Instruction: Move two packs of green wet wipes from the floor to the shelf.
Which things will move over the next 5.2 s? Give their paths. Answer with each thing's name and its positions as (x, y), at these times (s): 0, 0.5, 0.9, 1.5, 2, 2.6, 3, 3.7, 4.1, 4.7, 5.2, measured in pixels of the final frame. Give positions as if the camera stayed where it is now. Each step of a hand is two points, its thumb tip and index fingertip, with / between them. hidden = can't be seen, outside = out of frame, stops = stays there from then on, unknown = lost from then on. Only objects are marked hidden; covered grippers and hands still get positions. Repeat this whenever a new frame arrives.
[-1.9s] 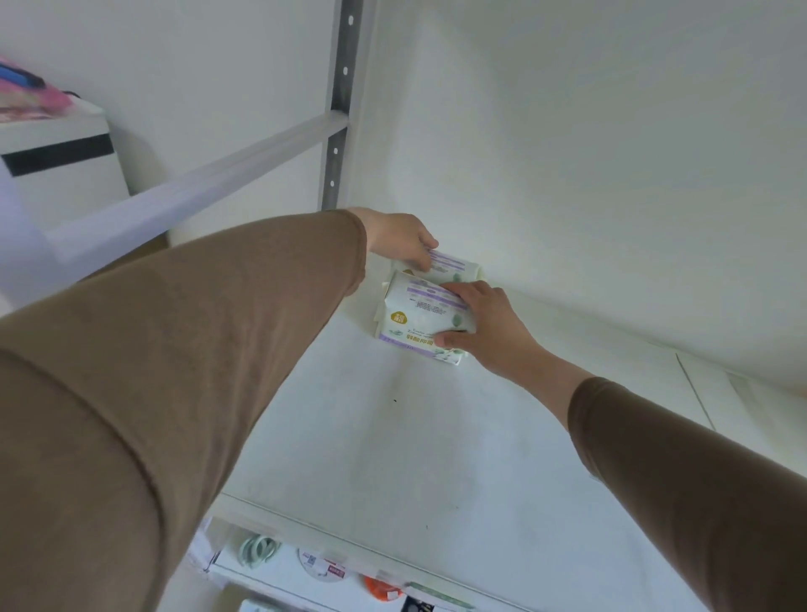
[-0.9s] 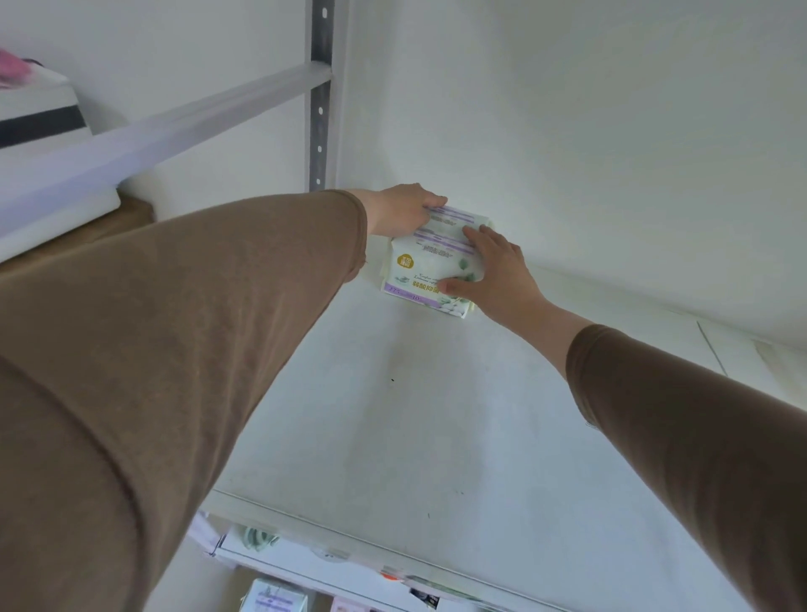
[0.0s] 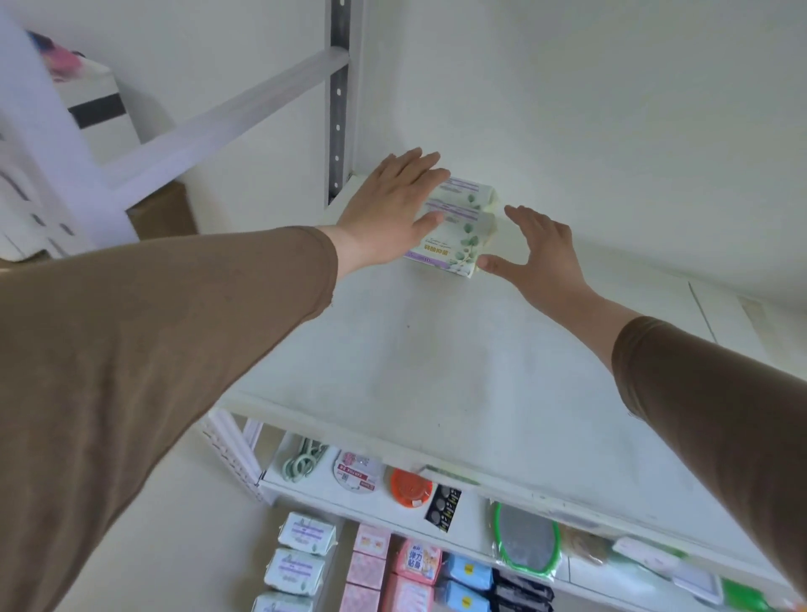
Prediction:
green wet wipes pack: (295, 572) (295, 572) (295, 572) (295, 572) (295, 572) (295, 572) (295, 572) (295, 577) (286, 591) outside (263, 526)
green wet wipes pack: (282, 604) (282, 604) (282, 604) (282, 604) (282, 604) (282, 604) (282, 604) outside outside outside outside
left hand: (437, 212)/(440, 171) (459, 375)/(481, 290) (465, 601)/(488, 478) outside outside outside/(273, 579) (270, 593)/(288, 559) (276, 606)/(288, 564) outside/(281, 575) outside/(245, 571) outside/(270, 440)
right hand: (481, 257)/(514, 206) (544, 398)/(576, 311) outside/(583, 506) outside outside outside/(298, 611) outside/(300, 599) outside outside outside outside

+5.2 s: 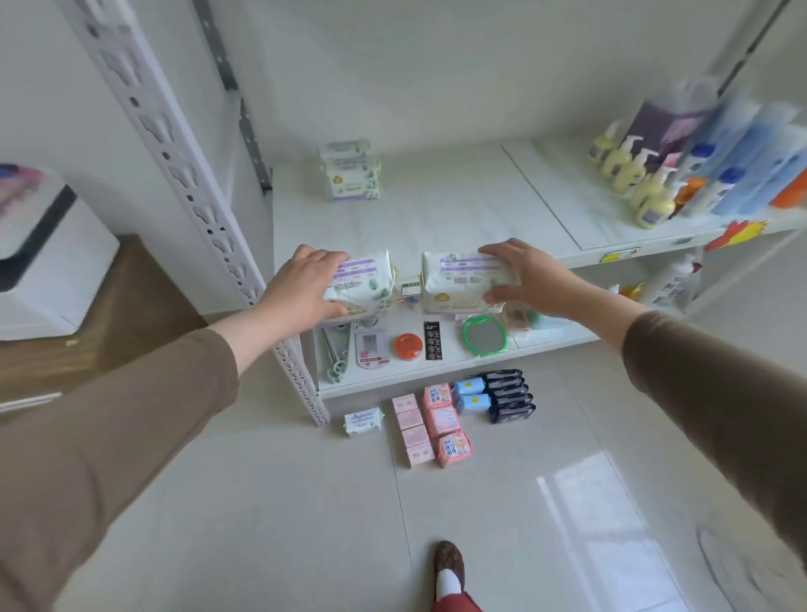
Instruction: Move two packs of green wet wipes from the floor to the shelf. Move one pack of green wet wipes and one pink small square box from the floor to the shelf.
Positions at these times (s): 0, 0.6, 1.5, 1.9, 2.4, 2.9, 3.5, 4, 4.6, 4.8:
green wet wipes pack: (354, 283) (356, 210) (361, 196) (359, 188) stops
green wet wipes pack: (465, 281) (445, 209) (408, 221) (378, 226) (365, 224) stops
left hand: (349, 308)/(344, 250) (359, 223)/(349, 181) (360, 207)/(356, 175) (344, 196)/(341, 169) (323, 206)/(321, 189) (329, 207)/(325, 195) (340, 213)/(328, 191) (375, 266)/(361, 234) (400, 405)/(383, 376) (388, 439)/(372, 411)
right hand: (486, 300)/(482, 250) (466, 213)/(460, 177) (423, 221)/(420, 193) (395, 225)/(391, 197) (381, 222)/(378, 195) (381, 220)/(382, 188) (388, 228)/(398, 189) (420, 267)/(426, 226) (443, 393)/(442, 355) (425, 425)/(424, 390)

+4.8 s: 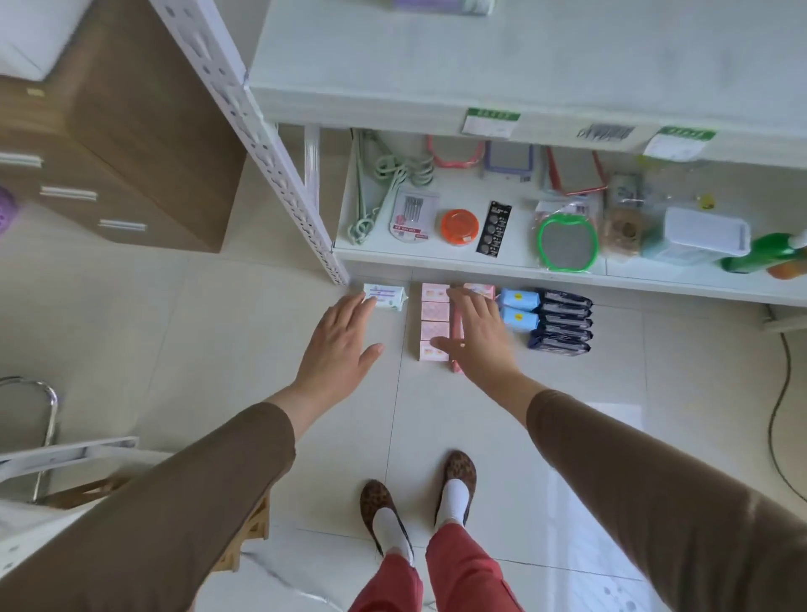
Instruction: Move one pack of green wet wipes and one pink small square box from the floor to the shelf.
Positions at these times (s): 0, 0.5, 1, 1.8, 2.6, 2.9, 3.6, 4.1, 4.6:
green wet wipes pack: (385, 297) (385, 297) (385, 297) (388, 302) (388, 314) (392, 280) (443, 20) (452, 1) outside
small pink square box: (432, 351) (432, 351) (432, 351) (432, 353) (433, 335) (482, 297) outside outside outside
left hand: (378, 341)/(369, 298) (375, 346)/(365, 319) (384, 336)/(378, 312) (381, 319)/(378, 293) (378, 333)/(375, 301) (383, 308)/(375, 255) (432, 58)/outside (434, 21)/outside (428, 17)/outside
right hand: (436, 340)/(451, 294) (400, 343)/(410, 311) (421, 361)/(429, 334) (429, 368)/(436, 346) (434, 353)/(444, 320) (487, 323)/(506, 274) (685, 13)/outside outside outside

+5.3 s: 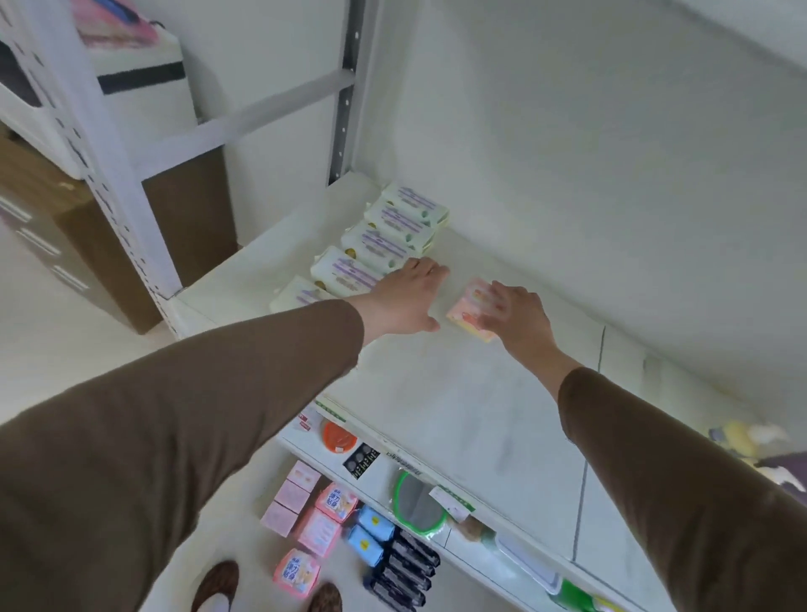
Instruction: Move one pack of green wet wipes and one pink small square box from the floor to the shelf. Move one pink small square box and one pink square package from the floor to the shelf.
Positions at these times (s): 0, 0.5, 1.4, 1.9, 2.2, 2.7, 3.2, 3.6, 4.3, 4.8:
small pink square box: (475, 308) (486, 283) (480, 266) stops
left hand: (437, 323)/(443, 268) (447, 297)/(453, 258) (449, 277)/(456, 243) (455, 285)/(468, 243) (450, 312)/(471, 257) (385, 438)/(423, 363) (270, 590)/(303, 509) outside/(215, 571) (235, 581)/(249, 539) (258, 542)/(274, 507)
right hand: (471, 317)/(487, 306) (484, 289)/(498, 272) (482, 266)/(494, 256) (493, 286)/(513, 247) (489, 326)/(518, 283) (436, 442)/(482, 392) (339, 598)/(383, 555) outside/(285, 608) (257, 587)/(285, 559) (274, 587)/(305, 552)

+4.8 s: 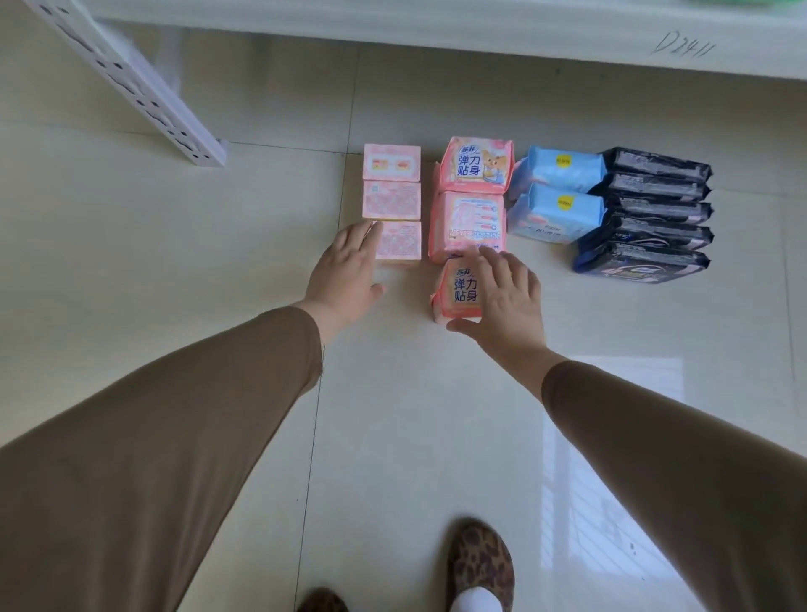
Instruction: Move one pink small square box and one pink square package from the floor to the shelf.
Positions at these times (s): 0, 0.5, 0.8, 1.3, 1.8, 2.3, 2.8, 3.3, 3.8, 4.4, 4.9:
left hand: (380, 284)/(374, 220) (370, 284)/(376, 248) (384, 285)/(381, 237) (371, 271)/(365, 205) unknown
right hand: (450, 326)/(474, 255) (465, 332)/(484, 273) (462, 338)/(491, 271) (488, 340)/(529, 244) unknown

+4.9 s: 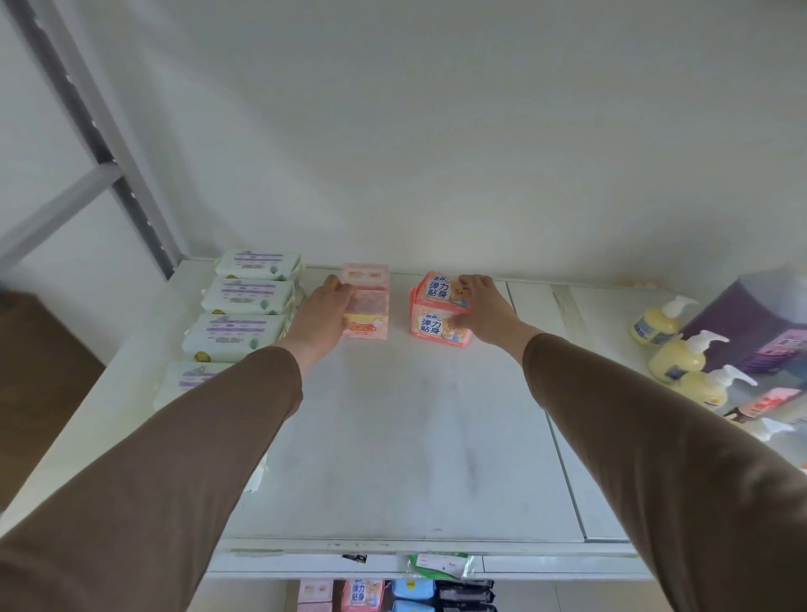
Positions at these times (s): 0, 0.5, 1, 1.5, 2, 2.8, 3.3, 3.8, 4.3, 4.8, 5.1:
small pink square box: (314, 607) (314, 607) (314, 607) (314, 607) (314, 607) (314, 607) (314, 607) (314, 607) (314, 607) outside outside
pink square package: (441, 308) (437, 290) (434, 289) (436, 286) (436, 286) (436, 286) hidden hidden hidden hidden hidden
left hand: (341, 318)/(350, 295) (343, 317)/(350, 295) (350, 327)/(348, 290) (372, 350)/(359, 288) (348, 456)/(340, 370) outside outside outside outside/(312, 611) outside outside
right hand: (451, 325)/(461, 281) (453, 300)/(450, 264) (450, 305)/(454, 260) (444, 338)/(460, 281) (432, 444)/(463, 371) outside outside outside outside outside outside

